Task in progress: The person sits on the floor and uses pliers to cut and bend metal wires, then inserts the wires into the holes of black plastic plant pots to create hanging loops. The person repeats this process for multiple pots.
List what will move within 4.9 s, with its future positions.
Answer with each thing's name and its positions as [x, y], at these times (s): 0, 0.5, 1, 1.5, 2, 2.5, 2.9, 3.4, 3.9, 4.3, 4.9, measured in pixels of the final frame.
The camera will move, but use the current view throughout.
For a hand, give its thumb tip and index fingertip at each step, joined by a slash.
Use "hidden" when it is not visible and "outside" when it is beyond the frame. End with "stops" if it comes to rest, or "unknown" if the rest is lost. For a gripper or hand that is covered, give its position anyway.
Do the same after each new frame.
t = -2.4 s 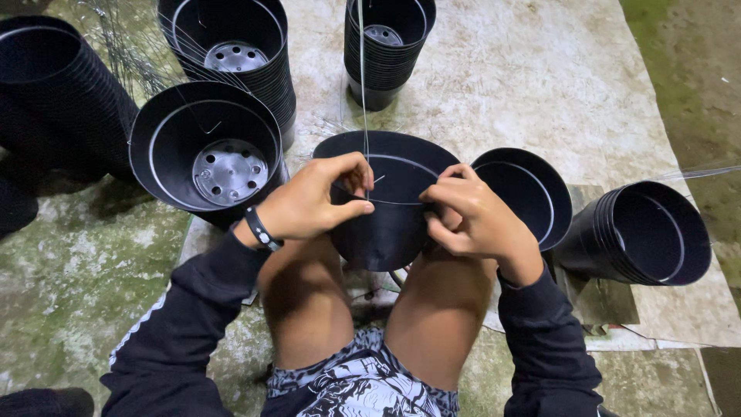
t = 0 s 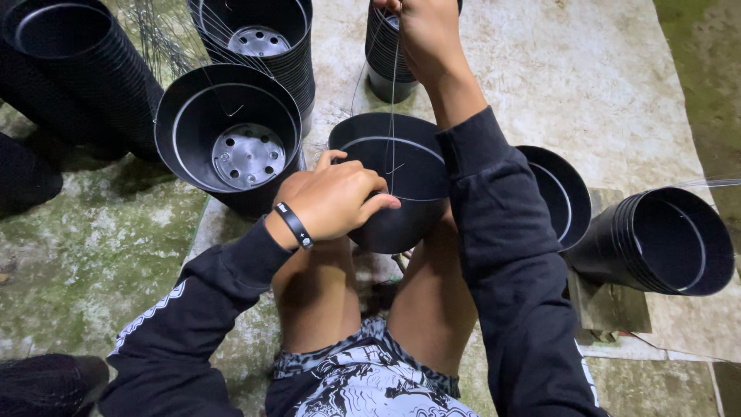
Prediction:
thin metal wire hanger: hidden hidden hidden [383, 86] [403, 83] [402, 85] [404, 87] [386, 83] [388, 88] [396, 90] [398, 89]
left hand: [396, 205]/[377, 200] [400, 197]/[389, 191] [400, 193]/[392, 193] [401, 198]/[395, 193] [399, 195]/[393, 185] [397, 193]/[393, 190] [397, 193]/[393, 191] [390, 195]/[397, 191] [388, 180]/[388, 174] [408, 164]/[403, 167] [410, 166]/[406, 168]

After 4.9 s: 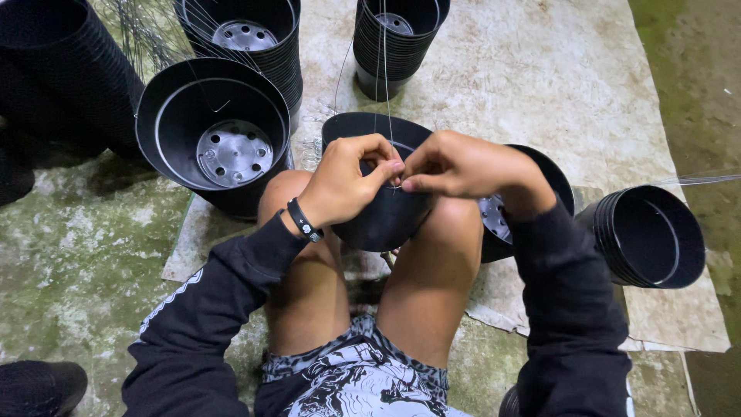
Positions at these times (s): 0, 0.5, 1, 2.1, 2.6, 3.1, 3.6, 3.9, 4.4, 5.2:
black plastic plant pot: [383, 182] [386, 184] [386, 181] [385, 180] [385, 181] [387, 173] [414, 212] [401, 189] [394, 198] [400, 197]
thin metal wire hanger: [387, 87] [387, 92] [378, 90] [381, 91] [381, 86] [405, 52] [393, 53] [413, 71] [470, 98] [454, 94]
left hand: [399, 163]/[395, 165] [394, 168]/[390, 169] [395, 164]/[390, 167] [396, 165]/[391, 166] [395, 163]/[389, 163] [312, 121]/[308, 103] [345, 201]/[345, 172] [365, 204]/[357, 191] [397, 216]/[390, 202] [411, 204]/[408, 198]
right hand: [406, 190]/[404, 185] [393, 193]/[393, 193] [396, 205]/[400, 185] [389, 195]/[394, 191] [387, 190]/[393, 192] [448, 116]/[448, 129] [508, 117]/[500, 151] [504, 107]/[498, 105] [433, 182]/[427, 178] [421, 182]/[422, 182]

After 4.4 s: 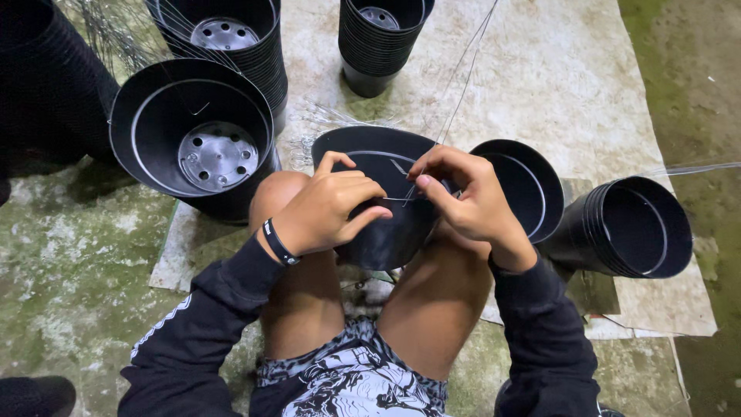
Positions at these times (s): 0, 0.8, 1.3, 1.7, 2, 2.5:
thin metal wire hanger: [457, 93] [440, 89] [450, 94] [455, 96] [452, 98] [431, 91]
left hand: [386, 215]/[379, 202] [400, 203]/[397, 197] [399, 212]/[394, 203] [399, 209]/[397, 199] [396, 211]/[394, 204] [390, 212]/[399, 204]
right hand: [422, 179]/[416, 176] [410, 181]/[411, 181] [411, 194]/[411, 191] [414, 195]/[415, 194] [412, 197]/[416, 196] [403, 177]/[411, 182]

